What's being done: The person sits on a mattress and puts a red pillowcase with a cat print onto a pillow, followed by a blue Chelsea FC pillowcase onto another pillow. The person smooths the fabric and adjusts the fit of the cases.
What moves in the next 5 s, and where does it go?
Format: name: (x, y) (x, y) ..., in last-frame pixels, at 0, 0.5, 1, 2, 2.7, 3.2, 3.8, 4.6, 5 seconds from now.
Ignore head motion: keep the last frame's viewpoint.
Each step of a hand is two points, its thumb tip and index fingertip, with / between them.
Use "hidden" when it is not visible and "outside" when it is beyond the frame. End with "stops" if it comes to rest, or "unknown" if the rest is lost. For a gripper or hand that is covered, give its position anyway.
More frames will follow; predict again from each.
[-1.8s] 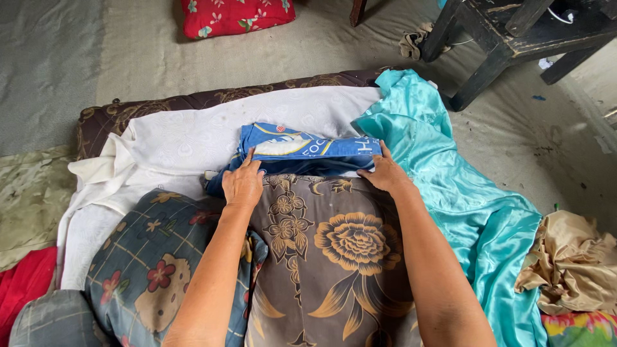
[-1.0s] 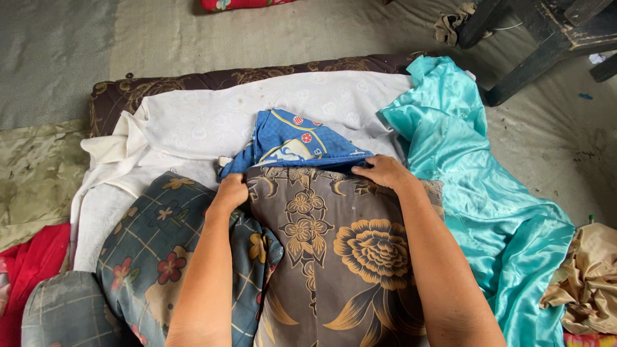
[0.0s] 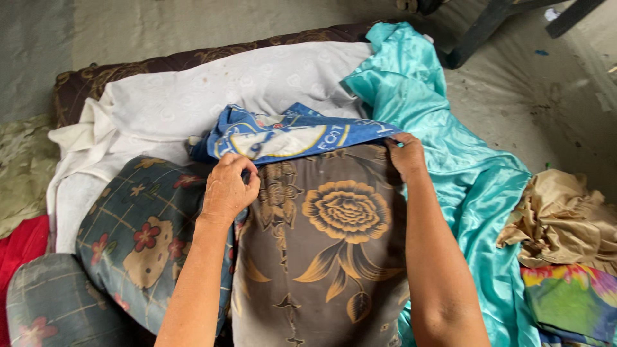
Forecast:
brown floral pillow: (323, 241) (323, 241) (328, 234) (324, 261) (325, 277) (318, 293) (320, 285) (286, 284) (290, 285)
blue Chelsea FC pillowcase: (284, 137) (282, 145) (275, 150) (291, 150) (310, 162) (293, 177) (284, 171) (267, 137) (279, 155)
left hand: (254, 174)/(253, 170) (354, 150)/(343, 146) (354, 136)/(348, 131) (338, 164)/(335, 156) (249, 199)/(256, 187) (253, 227)/(254, 219) (231, 213)/(222, 201) (236, 227)/(223, 183) (274, 208)/(260, 174)
right hand: (388, 141)/(389, 138) (384, 155)/(387, 145) (380, 159)/(377, 150) (385, 155)/(391, 149) (413, 192)/(412, 184) (332, 196)/(340, 188) (263, 231)/(279, 199) (361, 179)/(337, 166) (330, 207)/(339, 178)

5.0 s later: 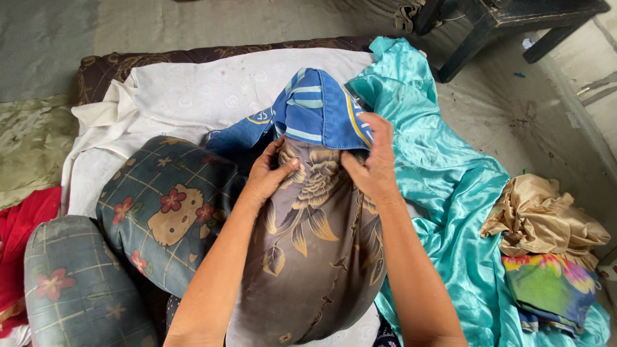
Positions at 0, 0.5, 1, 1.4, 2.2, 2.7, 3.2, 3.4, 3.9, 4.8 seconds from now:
brown floral pillow: (310, 222) (327, 230) (318, 238) (316, 246) (317, 239) (316, 230) (310, 228) (312, 225) (307, 218) (294, 227)
blue Chelsea FC pillowcase: (308, 114) (326, 122) (311, 135) (314, 147) (297, 141) (274, 121) (282, 140) (273, 140) (265, 137) (272, 139)
left hand: (298, 162)/(286, 138) (312, 158)/(289, 117) (271, 171)/(265, 171) (286, 190)/(275, 175) (282, 205)/(249, 160) (275, 171)/(256, 135) (306, 167)/(301, 167) (320, 147)/(307, 131) (324, 114)/(319, 102) (328, 160)/(328, 153)
right hand: (349, 154)/(359, 126) (333, 164)/(336, 154) (326, 171)/(331, 164) (313, 188)/(332, 193) (388, 167)/(376, 170) (337, 176)/(330, 156) (359, 149)/(376, 147) (347, 153)/(355, 137) (329, 153)/(328, 134) (328, 147)/(326, 148)

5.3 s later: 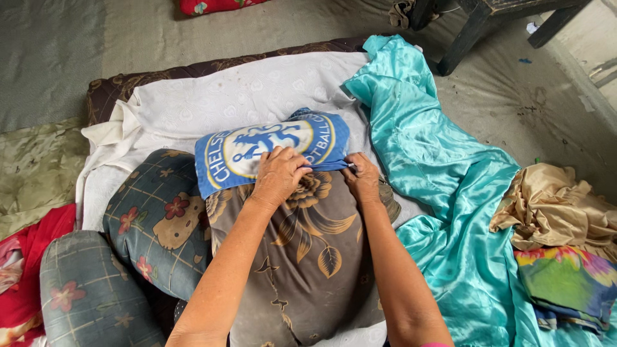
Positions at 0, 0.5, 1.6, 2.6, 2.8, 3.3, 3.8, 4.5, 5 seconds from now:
brown floral pillow: (294, 241) (298, 247) (308, 248) (320, 218) (318, 207) (302, 205) (258, 234) (255, 219) (248, 224)
blue Chelsea FC pillowcase: (270, 149) (283, 154) (285, 158) (290, 93) (272, 93) (265, 98) (250, 114) (255, 117) (243, 121)
left hand: (311, 170)/(306, 164) (324, 197)/(323, 189) (285, 229)/(278, 206) (267, 156)/(260, 136) (254, 152)/(248, 135) (250, 182)/(240, 154) (207, 159)/(199, 145) (209, 141)/(201, 143) (214, 150)/(217, 152)
right hand: (340, 167)/(347, 161) (349, 183)/(355, 176) (364, 196)/(375, 188) (280, 193)/(296, 154) (298, 206)/(289, 173) (292, 180)/(302, 139) (235, 217)/(253, 182) (226, 195)/(236, 157) (234, 161)/(243, 144)

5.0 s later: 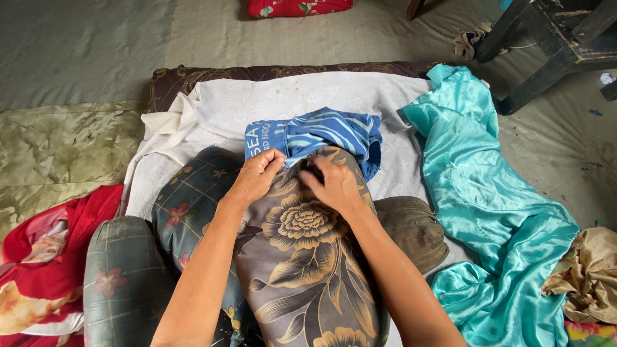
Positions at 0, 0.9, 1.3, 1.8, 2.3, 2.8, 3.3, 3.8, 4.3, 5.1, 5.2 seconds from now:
brown floral pillow: (304, 241) (305, 266) (308, 276) (300, 279) (351, 253) (348, 249) (354, 257) (350, 260) (351, 256) (349, 233) (349, 228)
blue Chelsea FC pillowcase: (316, 135) (324, 158) (315, 165) (308, 167) (359, 143) (357, 155) (347, 159) (354, 159) (358, 161) (356, 146) (352, 136)
left hand: (283, 160)/(284, 162) (278, 188)/(277, 190) (277, 217)/(269, 209) (264, 234)/(254, 225) (295, 211)/(287, 199) (308, 185)/(306, 186) (319, 219)/(304, 217) (342, 204)/(336, 201) (330, 210)/(324, 212) (301, 190)/(296, 189) (298, 179)/(294, 180)
right hand: (300, 174)/(310, 157) (386, 207)/(381, 208) (375, 210)/(377, 203) (368, 210)/(366, 206) (418, 178)/(426, 165) (420, 184)/(422, 180) (422, 204)/(421, 202) (408, 213)/(412, 199) (417, 203)/(428, 197) (431, 165)/(429, 161) (430, 154)/(429, 150)

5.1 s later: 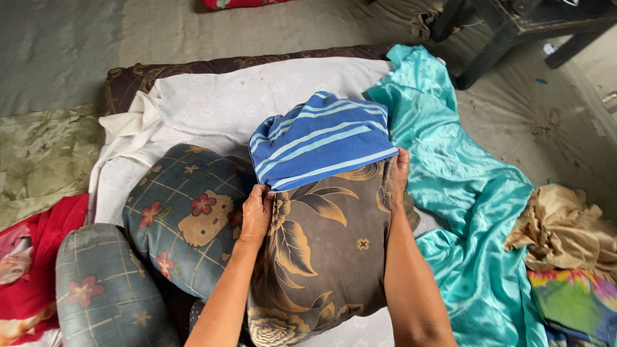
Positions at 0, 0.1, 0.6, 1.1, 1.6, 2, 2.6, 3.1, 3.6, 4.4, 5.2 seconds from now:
brown floral pillow: (323, 227) (322, 222) (309, 202) (305, 202) (262, 186) (257, 184) (252, 184) (249, 186) (251, 179) (258, 216) (254, 219)
blue Chelsea FC pillowcase: (321, 141) (316, 132) (295, 122) (290, 123) (270, 104) (265, 103) (262, 103) (264, 104) (265, 99) (260, 127) (261, 132)
left hand: (271, 190)/(267, 190) (267, 181)/(263, 182) (258, 171)/(251, 172) (256, 175)/(254, 175) (223, 139)/(221, 143) (222, 162)/(215, 145) (216, 151)/(217, 141) (217, 147)/(219, 139) (229, 144)/(224, 127) (227, 185)/(214, 175) (214, 191)/(192, 176)
right hand: (394, 152)/(392, 148) (392, 142)/(390, 138) (362, 149)/(366, 150) (350, 154)/(351, 154) (324, 157)/(326, 154) (317, 155)/(316, 137) (306, 129)/(305, 126) (281, 144)/(289, 138) (280, 125)/(282, 124) (306, 167)/(311, 165) (310, 193)/(312, 192)

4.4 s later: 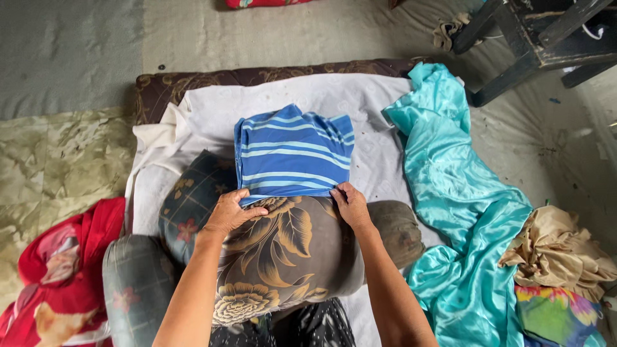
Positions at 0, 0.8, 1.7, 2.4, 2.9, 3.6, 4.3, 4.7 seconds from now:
brown floral pillow: (289, 236) (287, 241) (275, 221) (312, 241) (311, 232) (305, 242) (293, 254) (271, 274)
blue Chelsea FC pillowcase: (294, 154) (297, 164) (305, 151) (345, 148) (332, 138) (333, 156) (318, 163) (230, 177)
left hand: (264, 210)/(250, 196) (255, 218)/(233, 200) (262, 218)/(242, 185) (302, 226)/(287, 190) (284, 232)/(295, 195) (291, 197)/(281, 173) (264, 204)/(267, 209) (190, 254)/(180, 242)
right hand: (333, 192)/(338, 190) (338, 220)/(338, 215) (350, 197)/(347, 198) (335, 172)/(335, 170) (352, 177)/(361, 166) (328, 202)/(330, 202) (346, 215)/(348, 216) (259, 231)/(273, 213)

